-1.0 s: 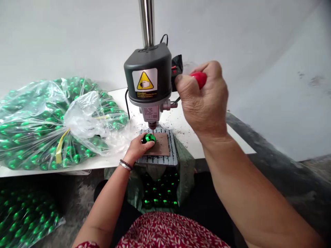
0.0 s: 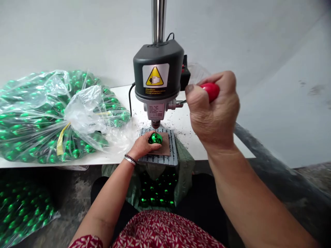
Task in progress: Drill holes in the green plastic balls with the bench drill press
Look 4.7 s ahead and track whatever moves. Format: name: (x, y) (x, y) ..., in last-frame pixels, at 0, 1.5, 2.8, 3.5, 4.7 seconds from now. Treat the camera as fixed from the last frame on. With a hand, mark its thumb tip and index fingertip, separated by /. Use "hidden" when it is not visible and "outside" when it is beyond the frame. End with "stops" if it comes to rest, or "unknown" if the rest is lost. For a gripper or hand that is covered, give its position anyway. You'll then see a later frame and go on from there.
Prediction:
shiny green plastic ball: hidden hidden (114, 136) (142, 147) (156, 140)
drill press lever with red knob: (207, 93) (203, 122) (210, 69) (207, 68) (205, 69)
left hand: (160, 145)/(157, 134) (160, 146)/(157, 134) (117, 143)/(114, 132) (143, 147)/(141, 138) (159, 144)/(157, 135)
right hand: (187, 85)/(199, 90) (189, 112)/(192, 115) (191, 62)/(199, 72) (189, 62)/(201, 72) (190, 62)/(202, 72)

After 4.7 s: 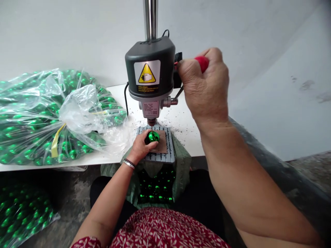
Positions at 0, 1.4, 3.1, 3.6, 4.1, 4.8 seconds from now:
drill press lever with red knob: (199, 66) (188, 128) (190, 64) stops
right hand: (182, 60)/(195, 70) (178, 121)/(182, 121) unknown

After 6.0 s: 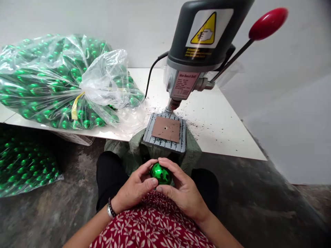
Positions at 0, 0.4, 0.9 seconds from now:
left hand: (157, 181)/(159, 161) (162, 188)/(161, 164) (156, 189)/(155, 163)
right hand: (158, 186)/(157, 163) (161, 180)/(157, 168) (168, 181)/(159, 164)

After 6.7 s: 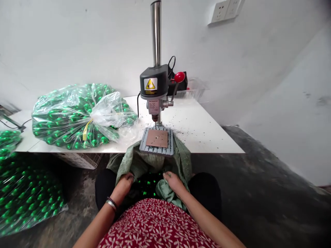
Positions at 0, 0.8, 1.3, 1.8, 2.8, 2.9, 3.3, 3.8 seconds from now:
green woven sack: (153, 176) (155, 175) (154, 174) (156, 175) (160, 175) (157, 176) (159, 176) (165, 173)
right hand: (161, 175)/(163, 174) (168, 172)/(169, 172) (176, 167)/(177, 166) unknown

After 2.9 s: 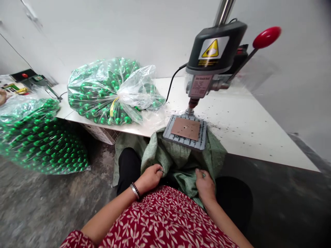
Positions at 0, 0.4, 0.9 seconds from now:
left hand: (161, 173)/(163, 177) (158, 167)/(161, 170) (163, 168)/(167, 170)

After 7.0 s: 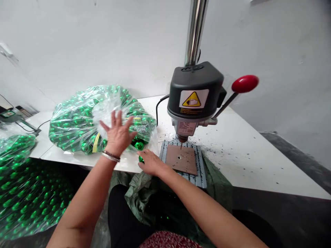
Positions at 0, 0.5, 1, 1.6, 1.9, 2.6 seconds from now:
shiny green plastic ball: (145, 143) (143, 146) (140, 153) (155, 187) (158, 189) (163, 179)
shiny green plastic ball: hidden hidden (130, 152) (137, 164) (146, 157) (141, 162)
left hand: (130, 133)/(128, 121) (123, 143)/(112, 138) (104, 155)/(105, 155) (139, 168)/(128, 159) (144, 164)/(141, 155) (156, 178)/(159, 171)

